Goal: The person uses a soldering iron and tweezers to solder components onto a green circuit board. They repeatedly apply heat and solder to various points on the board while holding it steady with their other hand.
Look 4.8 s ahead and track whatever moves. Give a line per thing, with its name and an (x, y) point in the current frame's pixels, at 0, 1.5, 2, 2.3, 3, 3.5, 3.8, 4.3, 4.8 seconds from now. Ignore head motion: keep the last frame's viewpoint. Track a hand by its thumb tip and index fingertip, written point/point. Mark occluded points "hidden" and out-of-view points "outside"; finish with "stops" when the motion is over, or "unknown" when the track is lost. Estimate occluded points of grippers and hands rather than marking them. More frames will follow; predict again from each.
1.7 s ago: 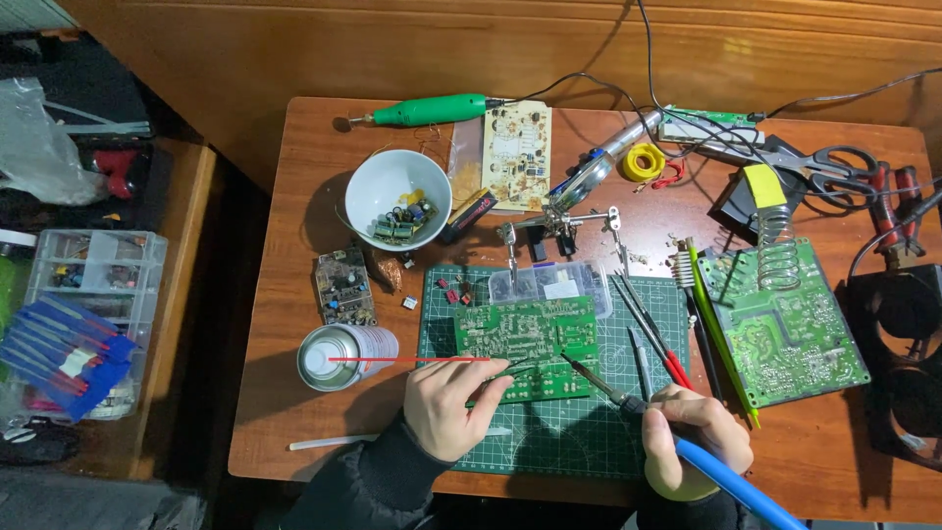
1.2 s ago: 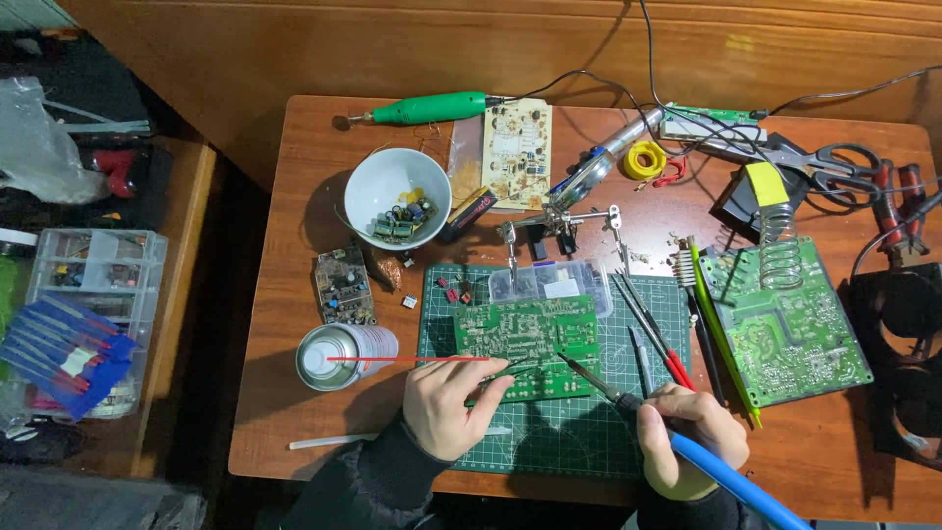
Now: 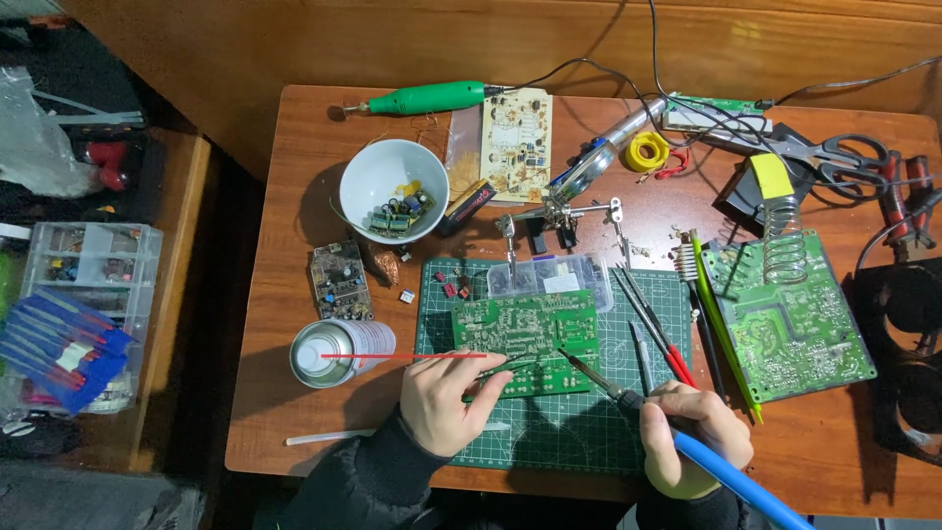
left hand: (508, 375)/(502, 361) (525, 385)/(516, 375) (524, 384)/(514, 374) (525, 384)/(514, 375) (524, 383)/(515, 376) (522, 384)/(513, 374) (521, 382)/(512, 375) (520, 380)/(510, 374) (505, 382)/(496, 384)

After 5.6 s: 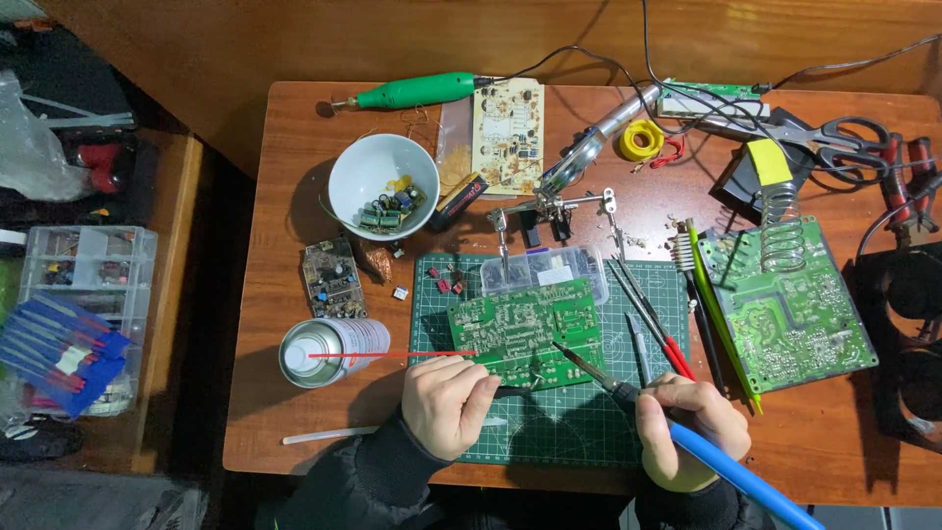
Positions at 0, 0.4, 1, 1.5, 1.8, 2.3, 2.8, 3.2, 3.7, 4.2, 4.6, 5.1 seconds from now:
left hand: (494, 379)/(472, 403) (504, 375)/(481, 399) (514, 378)/(491, 392) (513, 378)/(489, 393) (512, 378)/(492, 391) (513, 379)/(488, 397) (513, 377)/(486, 397) (511, 377)/(484, 399) (513, 379)/(485, 398) (513, 378)/(486, 397) stops
right hand: (646, 393)/(650, 406) (644, 392)/(648, 406) (645, 392)/(648, 405) (644, 394)/(647, 406) (645, 393)/(648, 405) (633, 394)/(640, 403) (631, 395)/(638, 401) (633, 394)/(637, 401) (631, 393)/(638, 402) (619, 393)/(630, 396) (618, 394)/(630, 398) (640, 398)/(645, 403)

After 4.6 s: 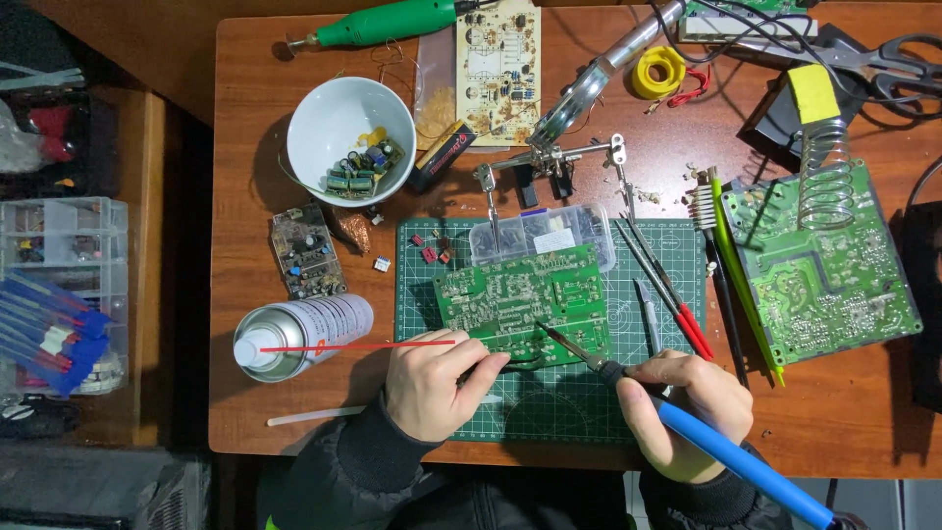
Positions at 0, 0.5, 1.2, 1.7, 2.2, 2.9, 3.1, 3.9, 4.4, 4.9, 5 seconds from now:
blue-handled soldering iron: (683, 423) (694, 426) (704, 445) (702, 462) (698, 456) (687, 443) stops
black curved tweezers: (503, 367) (502, 365) (479, 368) (479, 338) (475, 361) (480, 347) stops
left hand: (504, 356)/(478, 374) (502, 355)/(481, 371) (496, 375)/(467, 378) (484, 347)/(479, 332) (473, 374)/(449, 388) (503, 352)/(456, 368) (503, 351)/(460, 364) (500, 348)/(455, 371) (498, 348)/(456, 371) (482, 346)/(445, 377) (481, 345)/(445, 376)
right hand: (622, 377)/(635, 379) (646, 381)/(652, 385) (679, 403)/(682, 409) (670, 412)/(678, 428) (662, 404)/(677, 432) (639, 387)/(653, 421) (635, 386)/(643, 418) (637, 389)/(648, 424) (634, 387)/(643, 420) (642, 387)/(655, 420) (644, 387)/(656, 422)

